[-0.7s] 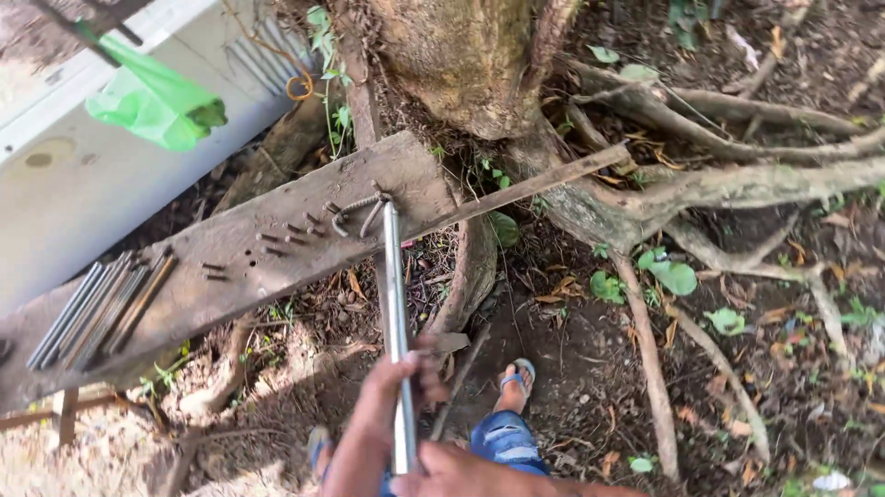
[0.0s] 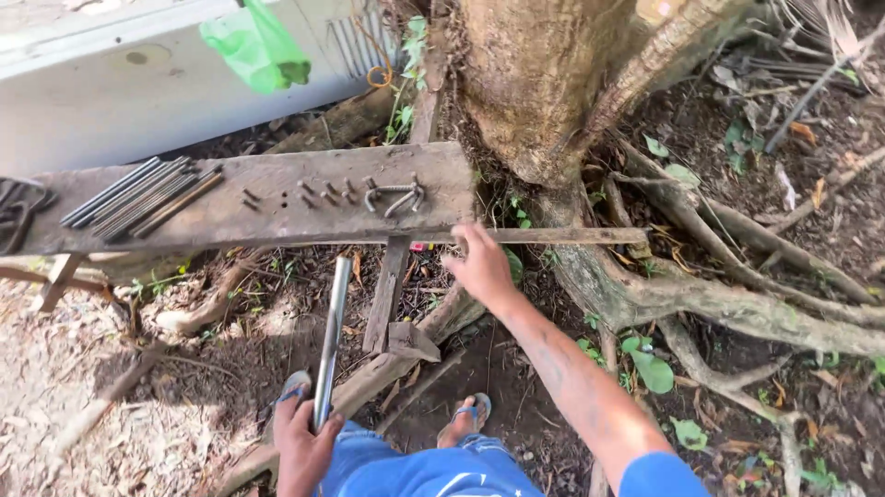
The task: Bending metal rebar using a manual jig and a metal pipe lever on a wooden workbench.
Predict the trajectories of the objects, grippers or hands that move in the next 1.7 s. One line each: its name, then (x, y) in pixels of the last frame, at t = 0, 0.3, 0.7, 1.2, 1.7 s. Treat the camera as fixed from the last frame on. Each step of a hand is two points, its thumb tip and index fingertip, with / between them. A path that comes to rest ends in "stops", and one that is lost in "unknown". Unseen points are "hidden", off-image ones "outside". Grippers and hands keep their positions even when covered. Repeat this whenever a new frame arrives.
shiny metal pipe: (332, 345) (314, 408) (299, 468) (292, 436) (306, 394)
bent rebar piece: (394, 195) (407, 191) (412, 202) (440, 250) (413, 258)
left hand: (342, 411)/(323, 406) (334, 460)/(316, 454) outside (293, 482)/(281, 470) (291, 459)/(279, 452)
right hand: (443, 260)/(451, 241) (433, 201)/(430, 203) (429, 233)/(439, 230) (450, 240)/(450, 232) (429, 261)/(425, 241)

